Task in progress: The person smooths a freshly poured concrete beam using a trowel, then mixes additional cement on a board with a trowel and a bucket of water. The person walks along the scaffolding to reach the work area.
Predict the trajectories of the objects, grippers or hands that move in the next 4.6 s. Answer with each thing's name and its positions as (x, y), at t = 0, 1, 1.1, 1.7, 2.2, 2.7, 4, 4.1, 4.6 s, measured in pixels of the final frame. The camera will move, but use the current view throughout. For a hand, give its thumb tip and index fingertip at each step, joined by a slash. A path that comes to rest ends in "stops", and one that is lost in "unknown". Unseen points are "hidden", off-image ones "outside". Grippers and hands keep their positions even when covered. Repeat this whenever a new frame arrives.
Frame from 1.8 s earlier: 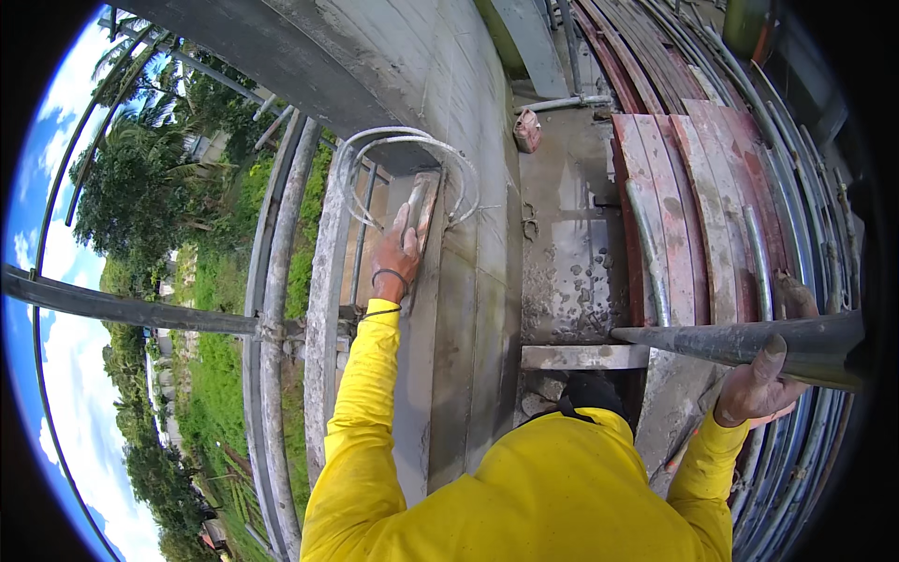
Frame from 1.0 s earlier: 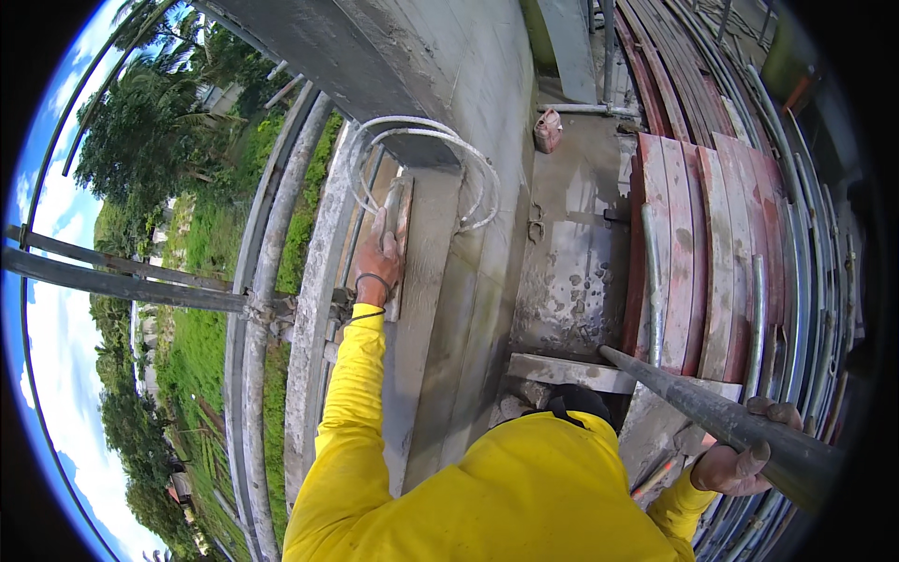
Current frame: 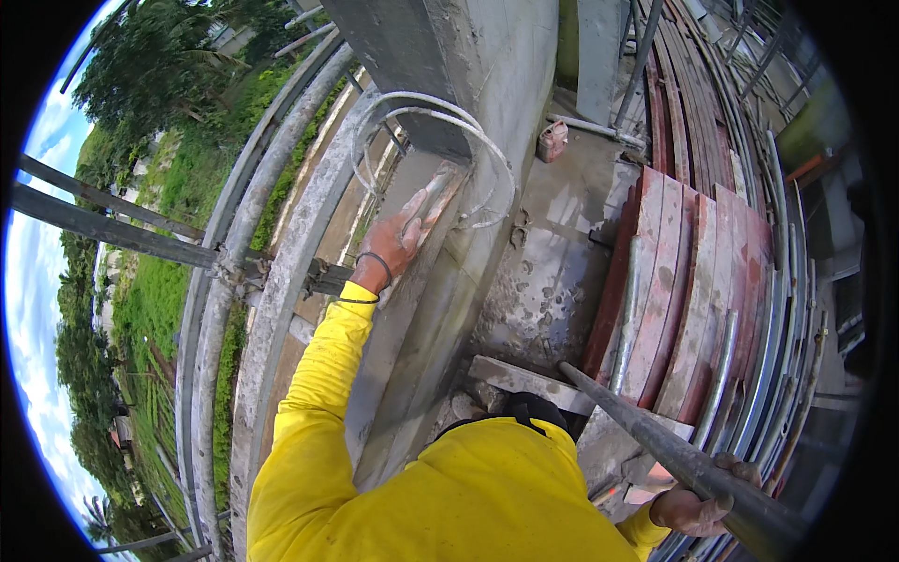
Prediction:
rectangular finishing trowel: (420, 214) (392, 202) (401, 207) (412, 215) (422, 211) (410, 209) (385, 216) (384, 209) (392, 203)
left hand: (418, 225)/(422, 193) (391, 206)/(387, 177) (400, 211)/(397, 183) (405, 229)/(407, 196) (417, 227)/(418, 191) (407, 227)/(408, 192) (380, 216)/(380, 200) (379, 213)/(379, 197) (385, 206)/(387, 191)

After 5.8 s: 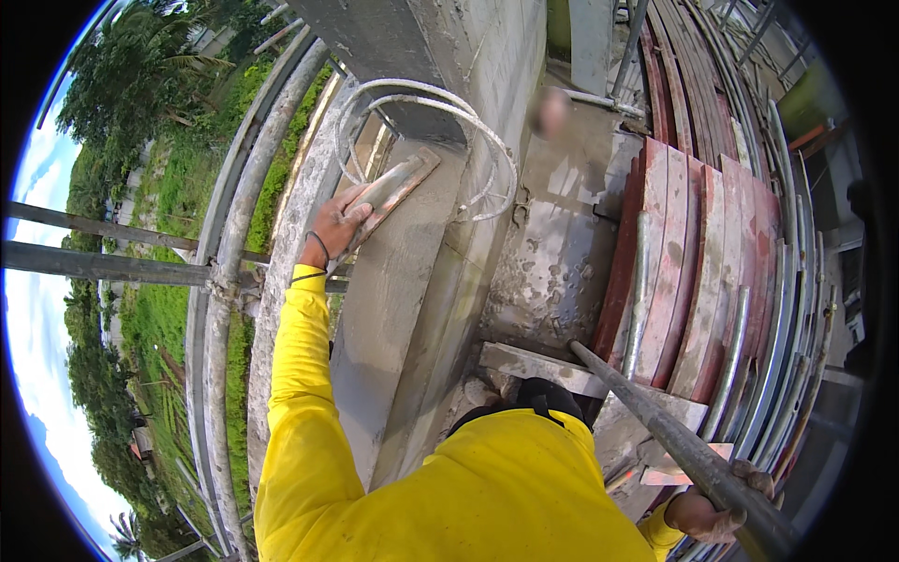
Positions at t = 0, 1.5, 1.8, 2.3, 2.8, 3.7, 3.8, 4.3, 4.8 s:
rectangular finishing trowel: (377, 200) (403, 204) (426, 199) (399, 202) (402, 209) (377, 194) (374, 196) (381, 219) (399, 211)
left hand: (372, 209)/(372, 190) (402, 217)/(396, 179) (423, 209)/(418, 174) (401, 201)/(387, 173) (398, 211)/(390, 177) (368, 204)/(364, 186) (363, 206)/(359, 190) (368, 226)/(369, 208) (382, 219)/(385, 199)

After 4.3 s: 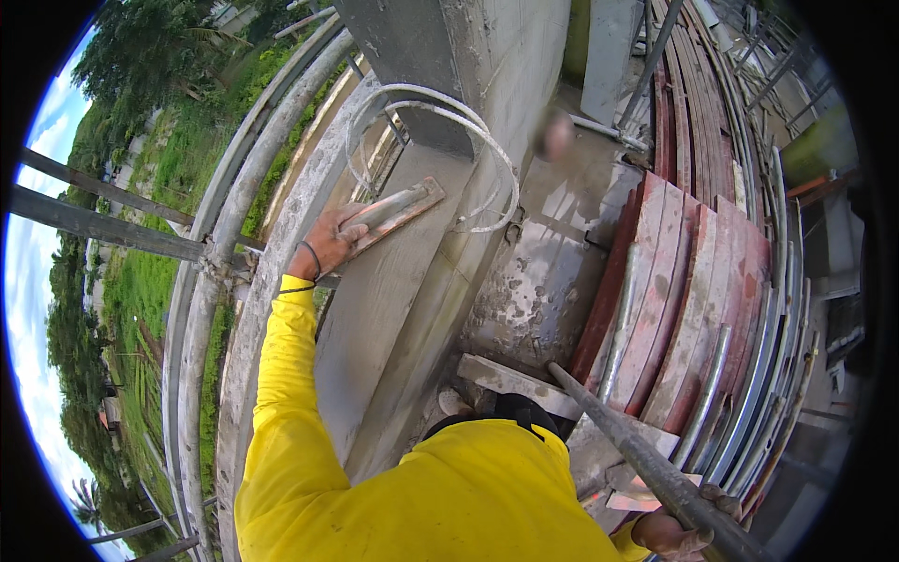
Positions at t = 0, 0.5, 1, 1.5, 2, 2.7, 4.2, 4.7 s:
rectangular finishing trowel: (377, 222) (395, 216) (399, 208) (400, 198) (390, 211) (381, 249) (410, 221) (409, 204)
left hand: (363, 227)/(366, 209) (378, 221)/(383, 203) (385, 211)/(389, 194) (389, 205)/(395, 188) (380, 219)/(386, 201) (382, 265)/(377, 228) (402, 230)/(398, 195) (407, 224)/(408, 186)
right hand: (717, 529)/(729, 493) (717, 532)/(739, 507) (715, 530)/(737, 508) (721, 532)/(727, 509) (721, 531)/(738, 495) (709, 541)/(737, 554) (714, 507)/(745, 521) (713, 515)/(744, 525)

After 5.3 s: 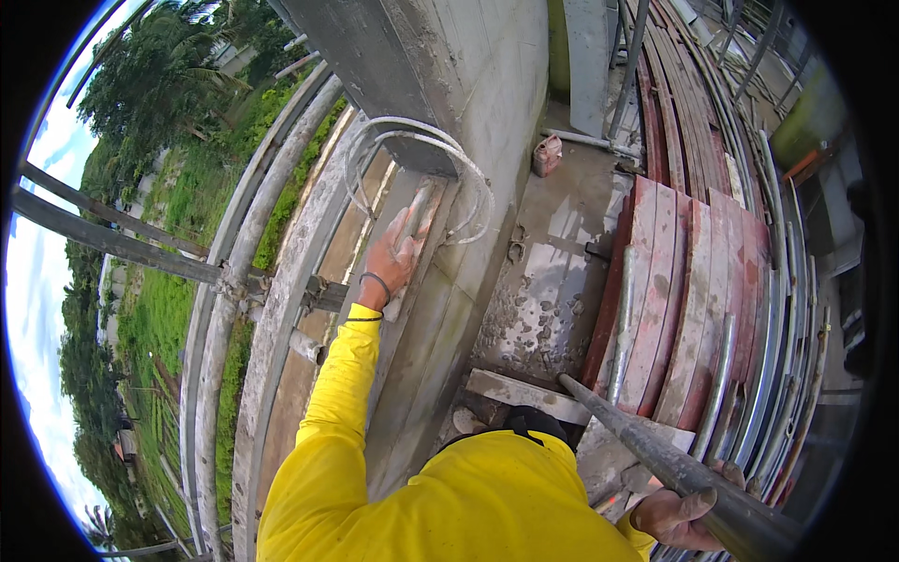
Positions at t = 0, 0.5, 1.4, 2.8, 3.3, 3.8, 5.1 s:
rectangular finishing trowel: (412, 232) (405, 237) (403, 229) (412, 235) (427, 228) (426, 250) (434, 240)
left hand: (408, 241)/(404, 210) (402, 241)/(396, 211) (401, 236)/(398, 204) (409, 244)/(401, 212) (440, 229)/(417, 203) (445, 249)/(412, 220) (455, 254)/(419, 217)

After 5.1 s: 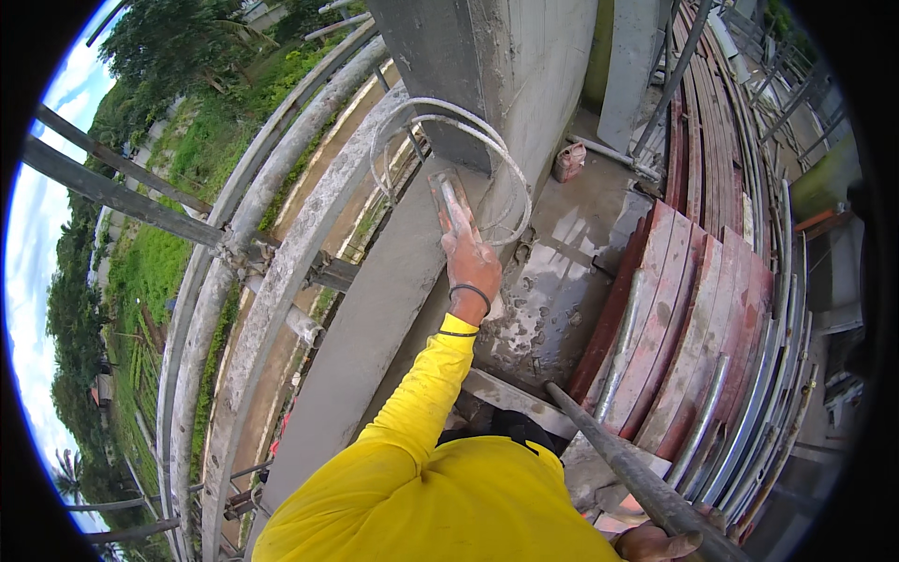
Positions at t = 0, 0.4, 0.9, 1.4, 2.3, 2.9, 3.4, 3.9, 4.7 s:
rectangular finishing trowel: (462, 233) (440, 241) (445, 234) (369, 353) (301, 506) (377, 377) (325, 456) (325, 457) outside
left hand: (481, 252)/(450, 207) (459, 258)/(423, 216) (471, 251)/(433, 214) (395, 367)/(357, 341) (308, 510)/(285, 504) (413, 397)/(366, 369) (349, 474)/(314, 459) (350, 469)/(314, 456) outside
right hand: (707, 530)/(737, 552) (711, 530)/(727, 551) (683, 534)/(723, 561) (589, 280)/(603, 252) (576, 342)/(575, 334) (537, 361)/(538, 352) (547, 339)/(547, 337) (531, 333)/(531, 333) (518, 372)/(519, 368)

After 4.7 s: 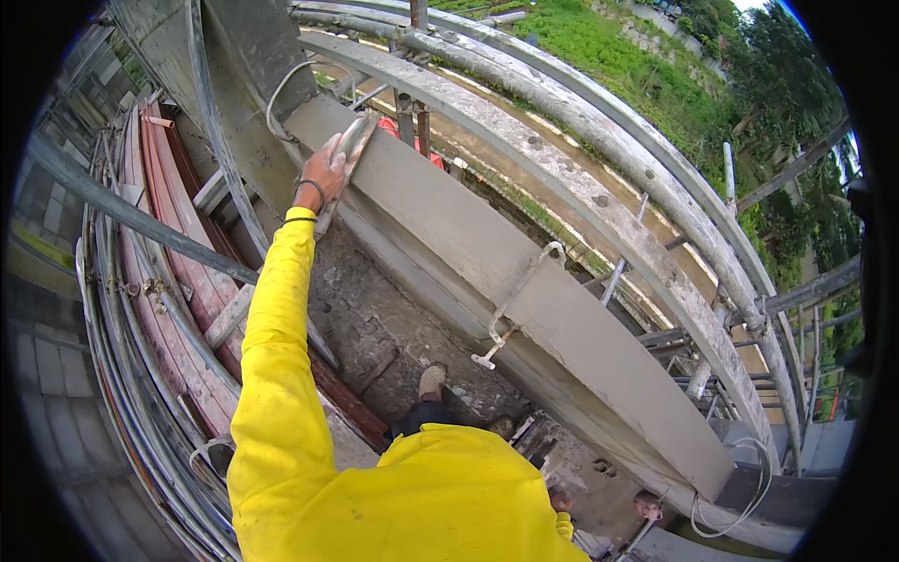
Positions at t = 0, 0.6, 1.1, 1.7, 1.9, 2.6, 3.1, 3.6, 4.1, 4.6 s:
rectangular finishing trowel: (341, 164) (436, 240) (324, 185) (363, 233) (315, 151) (383, 167) (475, 255) (359, 163) (350, 155) (374, 201)
left hand: (342, 156)/(339, 135) (424, 231)/(429, 203) (312, 182)/(320, 181) (360, 235)/(366, 236) (313, 153)/(312, 154) (383, 158)/(376, 160) (469, 260)/(463, 244) (357, 160)/(348, 158) (348, 146)/(340, 151) (364, 205)/(359, 196)
right hand: (555, 485)/(554, 482) (556, 474)/(554, 471) (588, 460)/(585, 457) (578, 464)/(575, 464) (574, 457)/(570, 459) (547, 479)/(545, 477) (553, 475)/(551, 473) (549, 493)/(544, 493) (535, 487)/(531, 487) (550, 463)/(547, 463)

